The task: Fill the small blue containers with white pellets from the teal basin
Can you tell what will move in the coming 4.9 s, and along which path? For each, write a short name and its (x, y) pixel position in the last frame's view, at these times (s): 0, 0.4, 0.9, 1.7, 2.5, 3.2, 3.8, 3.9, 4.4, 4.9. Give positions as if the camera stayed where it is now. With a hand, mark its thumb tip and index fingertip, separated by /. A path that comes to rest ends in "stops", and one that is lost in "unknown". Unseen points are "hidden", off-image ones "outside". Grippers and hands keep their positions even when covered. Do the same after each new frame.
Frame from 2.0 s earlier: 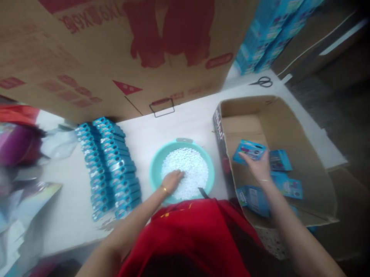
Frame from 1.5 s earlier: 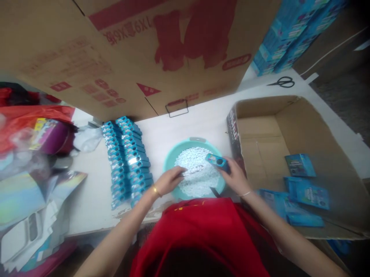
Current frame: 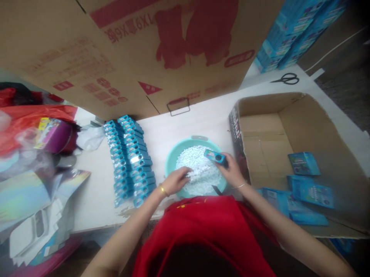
narrow metal scoop: (196, 174) (200, 165) (190, 156) (196, 172) (196, 159) (197, 169) (190, 156) (192, 158) (201, 181) (199, 167)
small blue container: (216, 157) (206, 163) (208, 162) (210, 160) (216, 156) (210, 161) (208, 162) (211, 159) (216, 157) (201, 164)
left hand: (190, 179)/(193, 173) (191, 170)/(193, 170) (184, 161)/(186, 158) (188, 176)/(192, 171) (190, 165)/(192, 164) (190, 175)/(192, 171) (184, 162)/(185, 160) (185, 163)/(187, 161) (198, 182)/(199, 178) (192, 171)/(193, 170)
right hand: (217, 164)/(218, 155) (214, 170)/(208, 161) (214, 166)/(211, 157) (216, 166)/(213, 157) (215, 161)/(219, 152) (216, 167)/(213, 158) (216, 166)/(213, 157) (216, 163)/(215, 155) (217, 163)/(219, 155) (213, 171)/(206, 162)

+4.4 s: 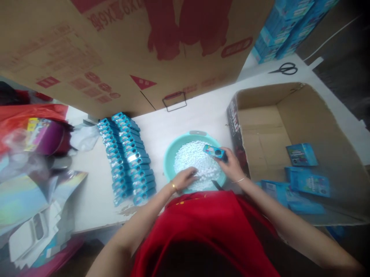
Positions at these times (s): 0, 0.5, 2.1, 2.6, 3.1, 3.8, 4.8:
narrow metal scoop: (201, 177) (198, 164) (189, 127) (193, 161) (170, 159) (175, 144) (190, 145)
small blue container: (215, 152) (200, 160) (140, 117) stops
small blue container: (301, 155) (301, 155) (240, 130) (212, 178) (229, 156) (223, 149) (206, 146)
teal basin of white pellets: (195, 164) (195, 164) (195, 164) (195, 164) (200, 158) (193, 151) (193, 151)
left hand: (197, 178)/(198, 174) (191, 168)/(192, 167) (190, 133)/(189, 129) (196, 172)/(191, 168) (177, 170)/(172, 168) (171, 151)/(170, 147) (182, 151)/(185, 146)
right hand: (216, 159)/(218, 150) (212, 167)/(206, 158) (245, 125)/(244, 122) (216, 176)/(212, 166) (234, 151)/(229, 151) (226, 143)/(224, 142) (210, 150)/(208, 141)

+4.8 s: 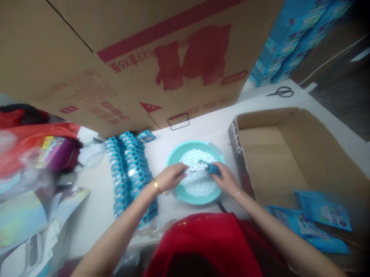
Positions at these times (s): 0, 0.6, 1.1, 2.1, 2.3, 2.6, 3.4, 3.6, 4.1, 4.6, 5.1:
narrow metal scoop: (194, 169) (190, 159) (200, 178) (192, 160) (200, 170) (197, 177) (193, 160) (194, 168) (196, 173) (199, 166) (198, 173)
small blue container: (209, 168) (212, 163) (215, 158) (212, 159) (212, 158) (213, 159) (209, 164) (211, 160) (211, 161) (206, 167) (212, 158)
left hand: (186, 175)/(189, 170) (183, 164)/(185, 163) (195, 180)/(198, 176) (186, 164)/(189, 164) (196, 176)/(199, 174) (190, 179)/(193, 175) (185, 165)/(186, 163) (189, 171)/(191, 171) (189, 177)/(191, 174) (192, 170)/(193, 169) (194, 177)/(198, 176)
right hand: (213, 173)/(211, 164) (214, 171)/(215, 162) (217, 167)/(221, 158) (216, 168)/(215, 159) (215, 166)/(216, 158) (216, 167)/(217, 159) (212, 173)/(210, 164) (214, 168)/(214, 159) (214, 169)/(213, 160) (209, 174)/(206, 166) (213, 166)/(216, 158)

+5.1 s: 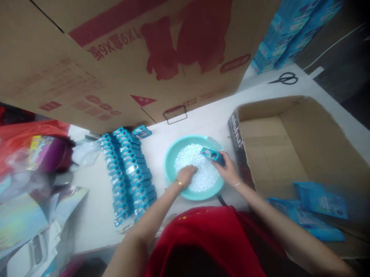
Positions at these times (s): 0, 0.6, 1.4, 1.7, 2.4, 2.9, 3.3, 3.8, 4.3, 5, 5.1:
narrow metal scoop: (197, 168) (194, 167) (205, 163) (168, 137) (144, 129) (196, 158) (201, 176) (197, 168) (202, 171) (192, 160) (197, 168)
small blue container: (212, 155) (208, 162) (209, 169) (177, 137) (139, 127) (141, 132) stops
small blue container: (325, 200) (325, 200) (325, 200) (325, 200) (278, 195) (236, 191) (216, 210) (227, 175) (212, 172) (220, 159) (221, 158)
left hand: (194, 173)/(197, 172) (186, 173)/(189, 169) (197, 171)/(199, 164) (167, 145)/(165, 141) (148, 136)/(144, 133) (192, 163)/(195, 161) (196, 182)/(201, 178) (191, 175)/(192, 169) (194, 175)/(194, 173) (187, 166)/(190, 165) (193, 173)/(196, 171)
right hand: (213, 162)/(216, 153) (211, 168)/(210, 159) (209, 174)/(210, 160) unknown

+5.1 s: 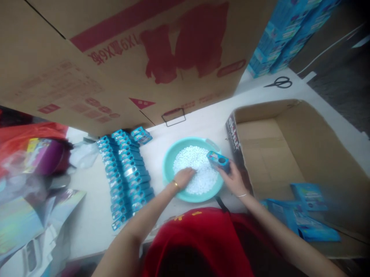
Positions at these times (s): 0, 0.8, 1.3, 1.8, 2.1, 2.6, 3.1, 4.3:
narrow metal scoop: (196, 170) (197, 169) (189, 158) (201, 179) (194, 171) (185, 155) (199, 175) (191, 163)
small blue container: (219, 160) (204, 168) (212, 163) (213, 161) (205, 165) (205, 166) (211, 156) (207, 160)
left hand: (192, 175)/(195, 173) (189, 174)/(192, 174) (184, 164)/(186, 163) (195, 184)/(197, 179) (185, 176)/(188, 173) (179, 161)/(181, 159) (196, 180)/(199, 177) (183, 167)/(187, 166)
right hand: (219, 169)/(222, 159) (212, 176)/(207, 165) (216, 170)/(213, 160) (215, 167)/(214, 158) (212, 173)/(207, 163) (209, 172)/(207, 163) (212, 163)/(214, 154) (212, 166)/(209, 157)

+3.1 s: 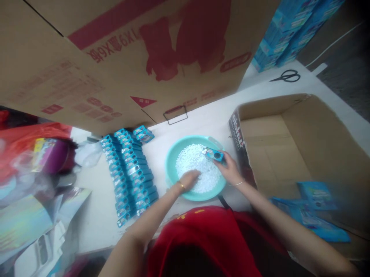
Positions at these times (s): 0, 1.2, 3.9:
narrow metal scoop: (201, 173) (193, 162) (197, 156)
small blue container: (214, 155) (209, 158) (145, 141)
left hand: (198, 179)/(202, 176) (186, 166)/(189, 164) (191, 161)/(193, 157)

